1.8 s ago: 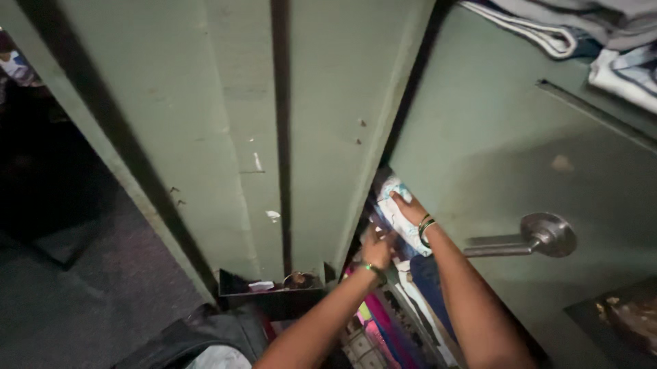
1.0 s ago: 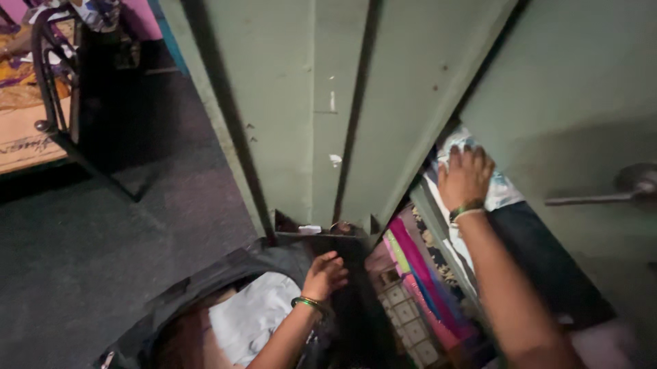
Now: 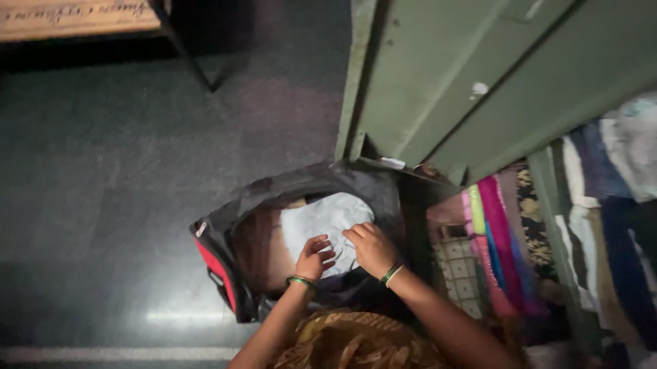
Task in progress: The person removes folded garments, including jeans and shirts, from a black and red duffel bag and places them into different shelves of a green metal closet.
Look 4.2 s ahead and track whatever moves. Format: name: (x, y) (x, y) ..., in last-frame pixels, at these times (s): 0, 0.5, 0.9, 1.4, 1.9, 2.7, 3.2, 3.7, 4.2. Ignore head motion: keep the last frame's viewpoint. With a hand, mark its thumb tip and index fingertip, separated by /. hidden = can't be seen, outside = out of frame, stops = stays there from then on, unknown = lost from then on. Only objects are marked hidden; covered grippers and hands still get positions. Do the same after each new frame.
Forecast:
folded plain white garment: (326, 228) (326, 228) (331, 230) (329, 226) (319, 223) (293, 219) (313, 215) (387, 221) (493, 246)
left hand: (328, 254)/(325, 237) (305, 259)/(301, 253) (304, 275)/(301, 267) (305, 270)/(301, 262) (297, 259)/(295, 257) (298, 214)/(312, 202) (323, 208)/(337, 199) (402, 226)/(415, 221) (493, 236)/(503, 235)
right hand: (357, 242)/(345, 233) (352, 242)/(358, 223) (361, 214)/(379, 208) (348, 226)/(360, 212) (333, 217)/(330, 217) (283, 278)/(267, 237) (402, 223)/(398, 217) (454, 238)/(429, 221) (553, 286)/(534, 258)

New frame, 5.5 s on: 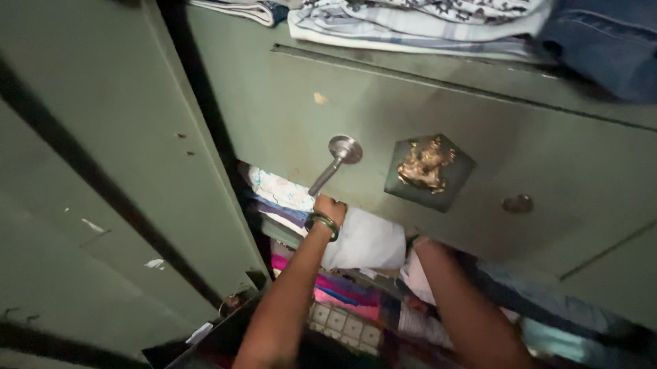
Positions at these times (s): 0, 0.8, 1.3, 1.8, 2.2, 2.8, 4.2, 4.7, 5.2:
folded plain white garment: (364, 241) (370, 225) (340, 217) (342, 220) (346, 216) (350, 223) stops
left hand: (344, 198)/(342, 188) (363, 219)/(360, 205) (366, 231)/(363, 217) (348, 261)/(345, 231) (304, 312)/(293, 262) outside/(247, 334) outside outside outside
right hand: (413, 195)/(404, 190) (401, 182)/(406, 174) (357, 195)/(365, 182) (362, 198)/(368, 185) (357, 203)/(365, 184) (309, 282)/(308, 259) outside outside outside

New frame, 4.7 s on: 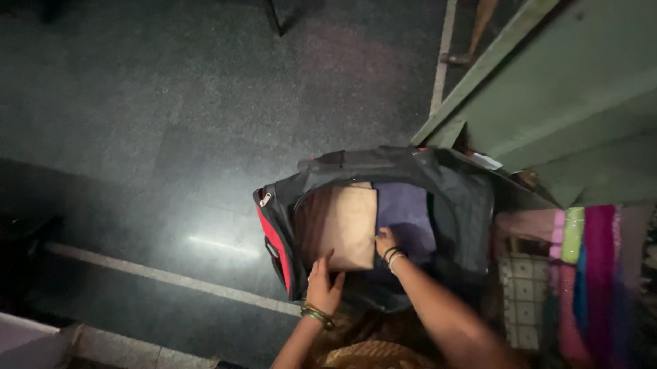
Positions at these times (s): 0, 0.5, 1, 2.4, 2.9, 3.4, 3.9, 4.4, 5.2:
folded peach cloth with patterned border: (339, 225) (339, 225) (346, 228) (439, 239) (527, 288) outside outside outside outside
left hand: (341, 274)/(330, 249) (325, 272)/(310, 249) (328, 267)/(316, 244) (420, 266)/(420, 233) (536, 323)/(548, 274) outside outside outside outside
right hand: (374, 230)/(377, 224) (349, 233)/(357, 230) (356, 235)/(358, 226) (504, 287)/(527, 234) (630, 368)/outside outside outside outside outside

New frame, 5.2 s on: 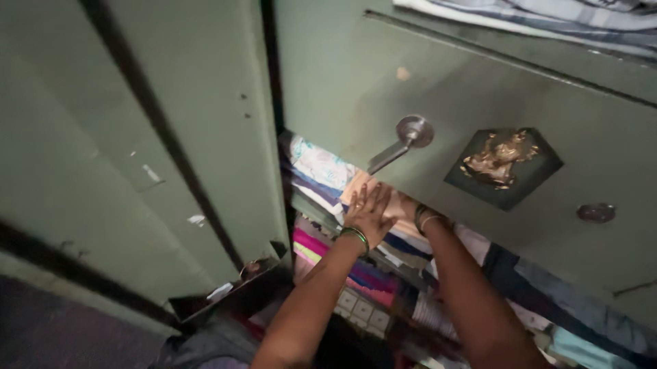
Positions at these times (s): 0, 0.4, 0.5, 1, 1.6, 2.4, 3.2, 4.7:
left hand: (395, 220)/(388, 191) (360, 255)/(340, 218) (348, 268)/(326, 232) outside/(207, 360) outside outside outside outside
right hand: (400, 186)/(411, 175) (365, 224)/(368, 202) (355, 233)/(355, 213) (249, 353)/(241, 345) outside outside outside outside

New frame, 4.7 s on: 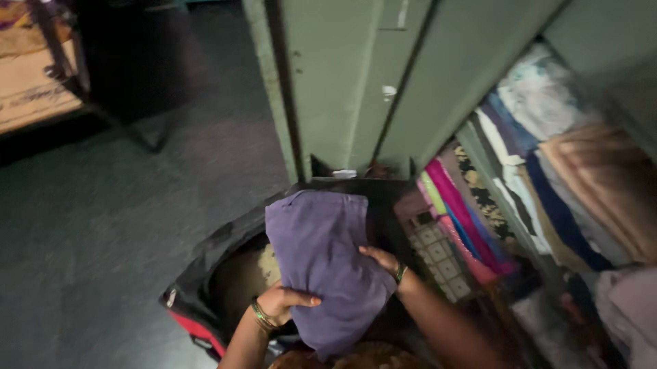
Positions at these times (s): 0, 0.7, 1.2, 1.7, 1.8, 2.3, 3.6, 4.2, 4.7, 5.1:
folded purple garment: (326, 266) (485, 227) (582, 165) (556, 176) (549, 185) (586, 242) (538, 104) (545, 96) (555, 79) (555, 79)
left hand: (314, 304)/(325, 281) (464, 231)/(469, 213) (554, 155)/(565, 130) (529, 174)/(536, 152) (532, 179)/(542, 160) (620, 131)/(639, 98) (614, 148)/(620, 119) (553, 172)/(569, 132) (474, 209)/(485, 173) (421, 223)/(422, 188)
right hand: (359, 250)/(341, 252) (524, 235)/(496, 231) (650, 175)/(616, 165) (638, 177)/(613, 166) (616, 196)/(596, 188) (645, 237)/(634, 222) (609, 129)/(621, 128) (608, 110)/(625, 111) (593, 104)/(616, 101) (490, 150)/(522, 134)

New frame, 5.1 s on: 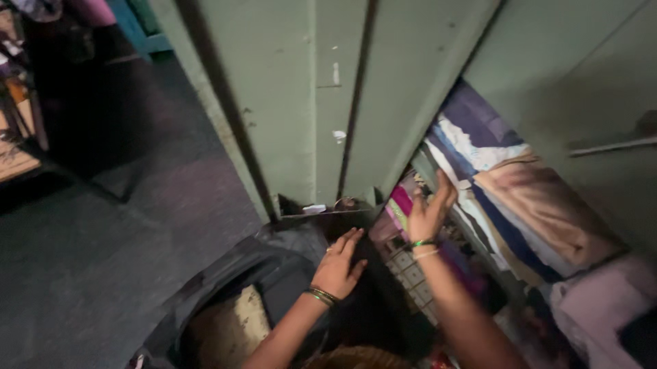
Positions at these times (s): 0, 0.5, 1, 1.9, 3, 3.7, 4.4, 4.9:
folded yellow floral garment: (228, 328) (228, 328) (228, 328) (235, 321) (224, 335) (326, 305) (548, 298) (602, 246)
left hand: (363, 263)/(360, 229) (281, 306)/(268, 276) (220, 361)/(206, 343) outside (207, 330)/(229, 305) (312, 274)/(344, 263) (480, 263)/(481, 224) (566, 189)/(573, 167)
right hand: (417, 188)/(442, 171) (295, 256)/(300, 234) (265, 308)/(259, 302) (245, 320)/(251, 309) outside/(219, 368) (379, 292)/(362, 279) (584, 300)/(568, 268) outside

